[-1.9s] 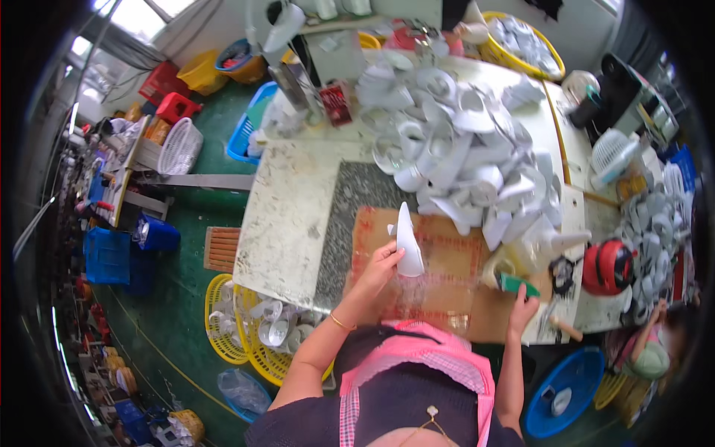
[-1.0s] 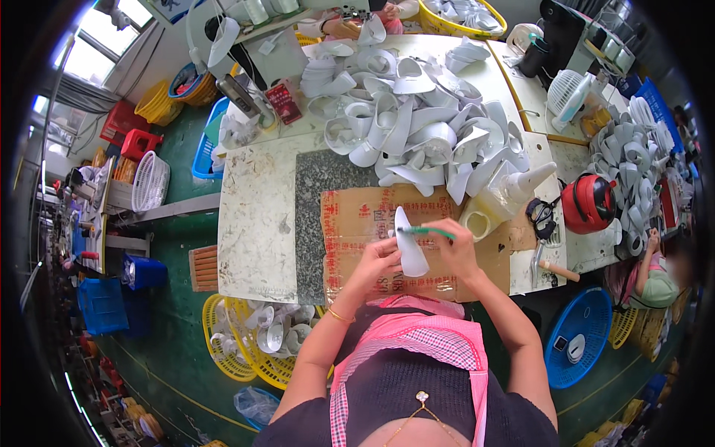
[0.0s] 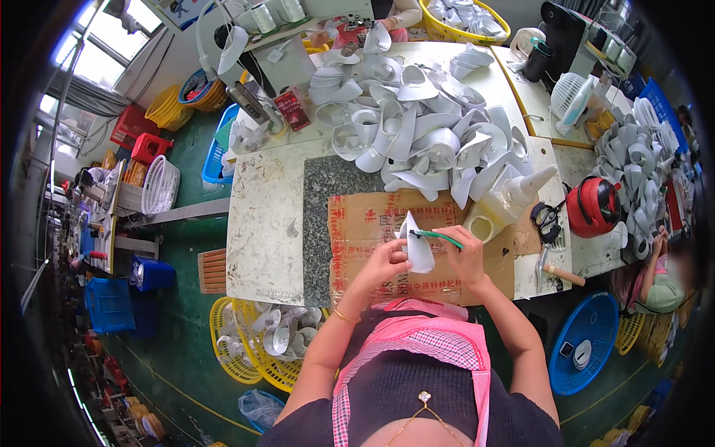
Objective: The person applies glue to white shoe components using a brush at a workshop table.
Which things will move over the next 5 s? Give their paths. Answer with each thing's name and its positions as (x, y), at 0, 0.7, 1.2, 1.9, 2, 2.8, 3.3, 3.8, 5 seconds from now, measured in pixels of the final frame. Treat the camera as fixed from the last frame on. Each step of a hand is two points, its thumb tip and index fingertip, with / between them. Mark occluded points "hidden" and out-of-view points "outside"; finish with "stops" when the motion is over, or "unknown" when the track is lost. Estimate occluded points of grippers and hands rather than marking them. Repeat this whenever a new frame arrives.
green glue brush: (437, 236) (454, 221) (442, 236) (426, 257) (425, 264) (428, 274) (407, 277) (432, 252) (414, 227)
white shoe upper: (417, 245) (409, 242) (413, 239) (406, 263) (405, 263) (393, 257) (386, 261) (382, 263) (385, 219)
left hand: (413, 266)/(415, 245) (413, 256)/(409, 233) (410, 250)/(408, 230) (386, 251)/(395, 247) (383, 249)/(392, 245) (381, 267)/(388, 265) (366, 269)/(375, 270) (360, 270)/(370, 272) (365, 201)/(368, 194)
right hand: (443, 238)/(437, 230) (457, 222)/(455, 216) (455, 239)/(450, 227) (431, 278)/(428, 259) (430, 280)/(426, 262) (422, 285)/(419, 269) (416, 277)/(412, 271) (436, 253)/(434, 249) (420, 230)/(411, 222)

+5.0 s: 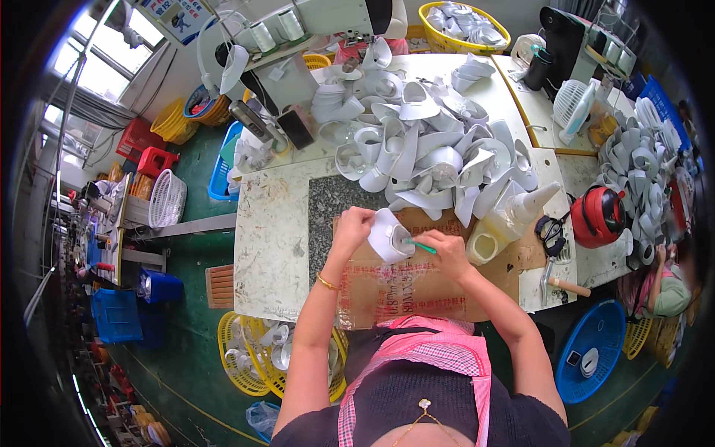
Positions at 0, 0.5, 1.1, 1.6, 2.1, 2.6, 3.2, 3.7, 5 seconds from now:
green glue brush: (420, 245) (426, 256) (430, 271) (496, 249) (431, 257) (425, 254) (438, 261) (483, 237) (508, 258)
white shoe upper: (391, 236) (400, 258) (405, 277) (385, 249) (410, 260) (412, 261) (411, 262) (367, 266) hidden
left hand: (371, 219)/(374, 211) (383, 262)/(395, 246) (390, 305)/(395, 296) (383, 285)/(389, 276) (423, 294)/(423, 292) (424, 295)/(423, 294) (422, 299)/(422, 297) (358, 285)/(354, 292) (413, 180)/(405, 162)
right hand: (425, 247)/(416, 239) (430, 263)/(421, 253) (431, 277)/(425, 272) (503, 252)/(501, 244) (440, 256)/(437, 249) (433, 262)/(424, 253) (437, 264)/(436, 259) (487, 241)/(484, 236) (511, 261)/(510, 254)

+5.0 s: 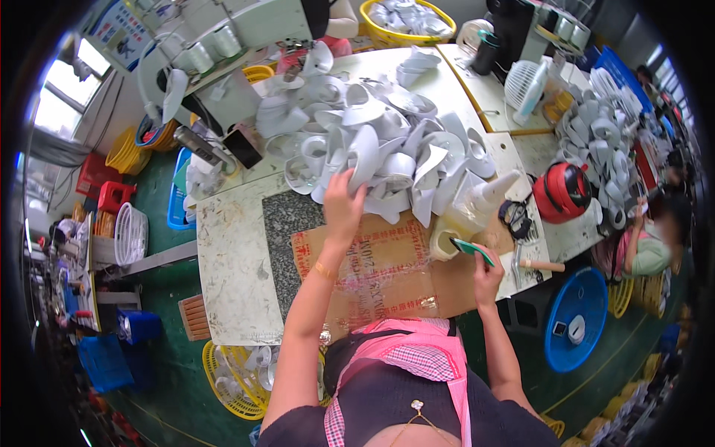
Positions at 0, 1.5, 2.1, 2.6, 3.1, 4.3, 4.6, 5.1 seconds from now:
green glue brush: (474, 250) (407, 298) (420, 296) (409, 254) (410, 263) (392, 280) (385, 299) (426, 267)
white shoe upper: (362, 156) (386, 283) (374, 268) (360, 271) (372, 273) (363, 278) (357, 277) (350, 273)
left hand: (363, 189)/(352, 172) (377, 301)/(379, 286) (366, 272)/(373, 263) (362, 275)/(360, 260) (349, 276)/(357, 265) (355, 288)/(358, 275) (342, 292)/(345, 280) (347, 300)/(344, 288)
right hand: (476, 253)/(475, 246) (414, 291)/(406, 288) (426, 300)/(420, 286) (415, 253)/(411, 247) (424, 252)/(418, 251) (390, 290)/(381, 281) (386, 306)/(379, 296) (427, 269)/(424, 264)

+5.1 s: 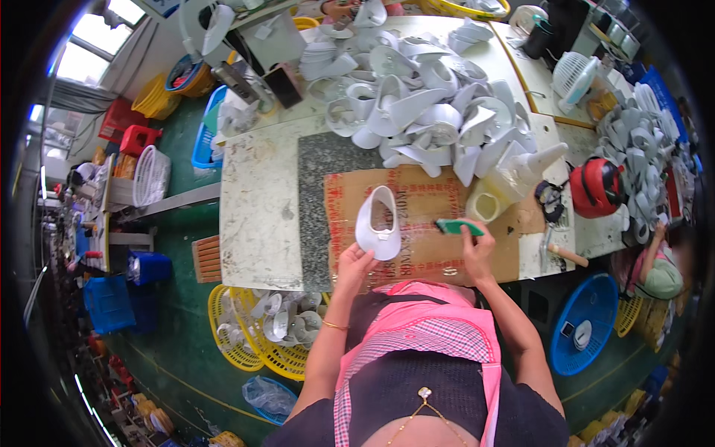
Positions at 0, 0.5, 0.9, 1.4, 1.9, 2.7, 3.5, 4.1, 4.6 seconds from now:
green glue brush: (459, 227) (487, 224) (413, 224) (426, 249) (428, 224) (470, 221) (423, 236) (491, 214) (430, 209)
white shoe upper: (379, 223) (404, 220) (402, 221) (399, 211) (396, 221) (395, 211) (391, 247) (378, 210) (398, 221)
left hand: (372, 251)/(371, 239) (391, 238)/(394, 227) (385, 235)/(391, 223) (381, 229)/(390, 217) (378, 239)/(383, 228) (385, 194)/(387, 194) (372, 251)/(383, 241) (386, 239)/(385, 225) (401, 248)/(404, 238)
right hand: (461, 230)/(458, 224) (489, 223)/(487, 217) (424, 227)/(417, 217) (428, 255)/(423, 240) (439, 221)/(437, 215) (474, 224)/(472, 216) (425, 241)/(419, 233) (498, 215)/(497, 209) (443, 206)/(440, 205)

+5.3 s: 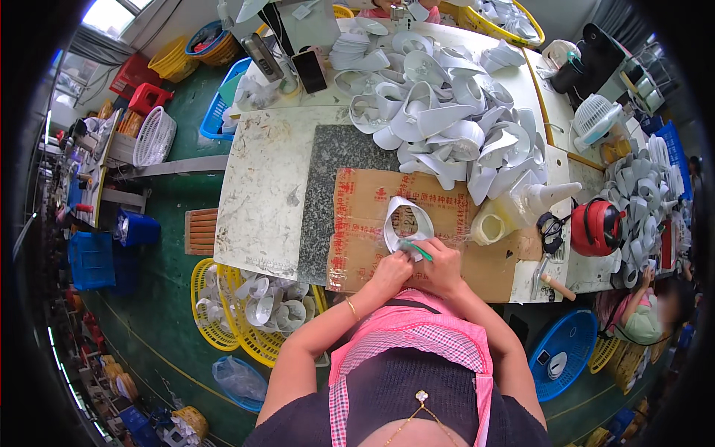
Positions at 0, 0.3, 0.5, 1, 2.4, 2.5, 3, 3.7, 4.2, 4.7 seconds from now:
green glue brush: (417, 249) (433, 240) (405, 238) (435, 239) (501, 246) (506, 243) (505, 243) (436, 252) (440, 223) (441, 264)
white shoe upper: (442, 117) (442, 117) (442, 117) (442, 117) (442, 117) (445, 119) (403, 191) (400, 234) (416, 236) (412, 222)
left hand: (405, 270)/(408, 264) (405, 270)/(406, 266) (402, 272)/(404, 268) (403, 260)/(401, 258) (358, 192)/(352, 187) (417, 133)/(410, 119) (393, 209)/(393, 199) (393, 249)/(394, 228) (406, 249)/(408, 230) (402, 228)/(409, 221)
right hand: (425, 249)/(418, 242) (436, 239)/(435, 234) (414, 236)/(409, 229) (438, 243)/(433, 235) (506, 250)/(502, 246) (511, 246)/(509, 241) (510, 244)/(508, 244) (442, 247)/(435, 240) (449, 233)/(443, 221) (449, 268)/(443, 256)

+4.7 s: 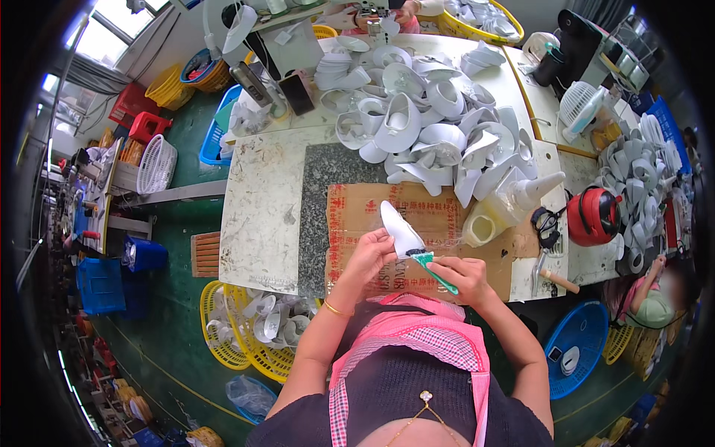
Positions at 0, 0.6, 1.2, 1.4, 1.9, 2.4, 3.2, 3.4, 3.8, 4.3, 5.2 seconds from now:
green glue brush: (431, 269) (423, 218) (440, 228) (446, 259) (421, 250) (408, 269) (440, 249) (421, 225) (421, 258) (449, 249) (492, 237)
white shoe upper: (401, 231) (410, 216) (417, 236) (405, 245) (390, 249) (385, 253) (413, 248) (410, 249) (408, 244) (405, 243) (403, 237)
left hand: (393, 238)/(400, 231) (405, 236)/(404, 207) (405, 235)/(407, 213) (394, 240)/(399, 224) (381, 245)/(388, 239) (377, 266)/(379, 260) (402, 272)/(400, 249) (395, 264)/(399, 246) (387, 260)/(394, 243) (384, 261)/(387, 245) (383, 235)/(393, 220)
right hand: (440, 273)/(432, 261) (435, 213)/(434, 207) (453, 236)/(446, 224) (451, 262)/(441, 250) (425, 256)/(419, 247) (415, 269)/(409, 259) (451, 242)/(450, 246) (426, 228)/(423, 221) (428, 269)/(419, 258) (452, 250)/(450, 247) (498, 239)/(497, 232)

